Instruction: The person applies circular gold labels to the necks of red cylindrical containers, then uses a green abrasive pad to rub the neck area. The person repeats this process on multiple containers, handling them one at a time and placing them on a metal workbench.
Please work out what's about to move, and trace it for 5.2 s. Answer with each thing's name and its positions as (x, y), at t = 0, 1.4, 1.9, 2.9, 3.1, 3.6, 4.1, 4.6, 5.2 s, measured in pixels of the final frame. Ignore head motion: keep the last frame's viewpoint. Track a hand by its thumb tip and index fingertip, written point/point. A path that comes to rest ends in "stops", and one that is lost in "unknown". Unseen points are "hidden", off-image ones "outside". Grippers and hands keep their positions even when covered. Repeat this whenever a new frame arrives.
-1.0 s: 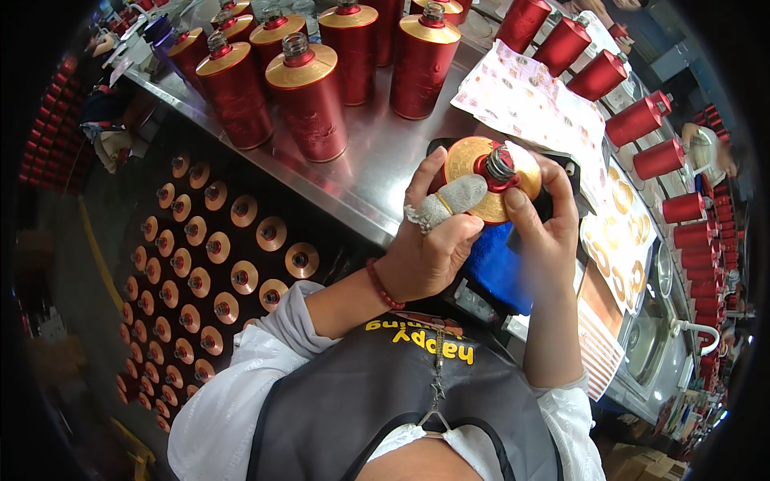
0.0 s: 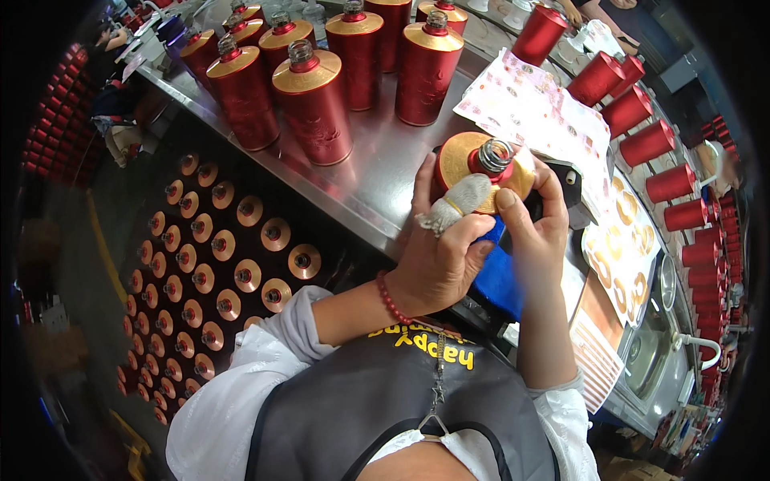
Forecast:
red bottle with gold top: (478, 186) (483, 198) (479, 205) (481, 210) (483, 210) (486, 218) (484, 216) (488, 209) (490, 209)
green abrasive pad: hidden hidden hidden hidden hidden (582, 233) (560, 256) (570, 202) (546, 189)
left hand: (486, 239)/(481, 214) (484, 252)/(467, 216) (450, 200)/(459, 148) (484, 216)/(476, 159) (493, 227)/(475, 159) (500, 256)/(472, 157) (492, 261)/(470, 155) (496, 255)/(470, 147) (486, 259)/(481, 211)
right hand: (499, 193)/(512, 186) (513, 194)/(511, 155) (537, 211)/(527, 176) (518, 214)/(524, 187) (528, 216)/(524, 187) (560, 234)/(571, 198) (548, 246)/(555, 232) (563, 179)/(568, 166) (534, 165)/(534, 156)

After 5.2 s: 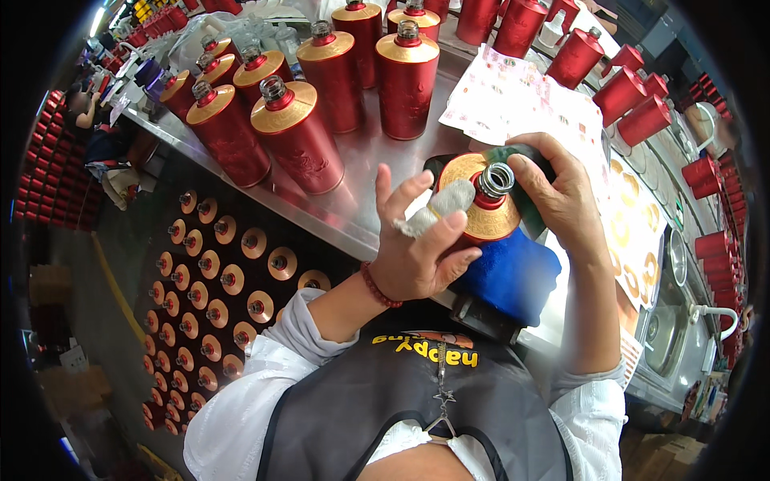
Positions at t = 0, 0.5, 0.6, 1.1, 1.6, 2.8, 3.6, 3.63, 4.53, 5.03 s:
red bottle with gold top: (472, 207) (474, 209) (472, 207) (462, 207) (457, 205) (446, 166) (444, 144) (445, 143) (449, 138) (440, 126)
green abrasive pad: (523, 178) (522, 175) (518, 169) (499, 123) (468, 141) (445, 113) (440, 93) (444, 88) (507, 125) (551, 117)
left hand: (475, 254)/(461, 210) (499, 261)/(465, 184) (502, 249)/(442, 151) (478, 247)/(452, 159) (467, 246)/(458, 158) (448, 179)/(461, 135) (452, 163)/(454, 120) (451, 162)/(453, 120) (450, 152)/(451, 115) (406, 128)/(380, 89)
right hand: (508, 158)/(508, 148) (504, 160)/(514, 137) (504, 154)/(516, 131) (480, 130)/(485, 104) (456, 133)/(455, 109) (435, 109)/(432, 96) (428, 90)/(427, 80) (428, 88)/(427, 77) (493, 135)/(503, 117) (557, 117)/(552, 89)

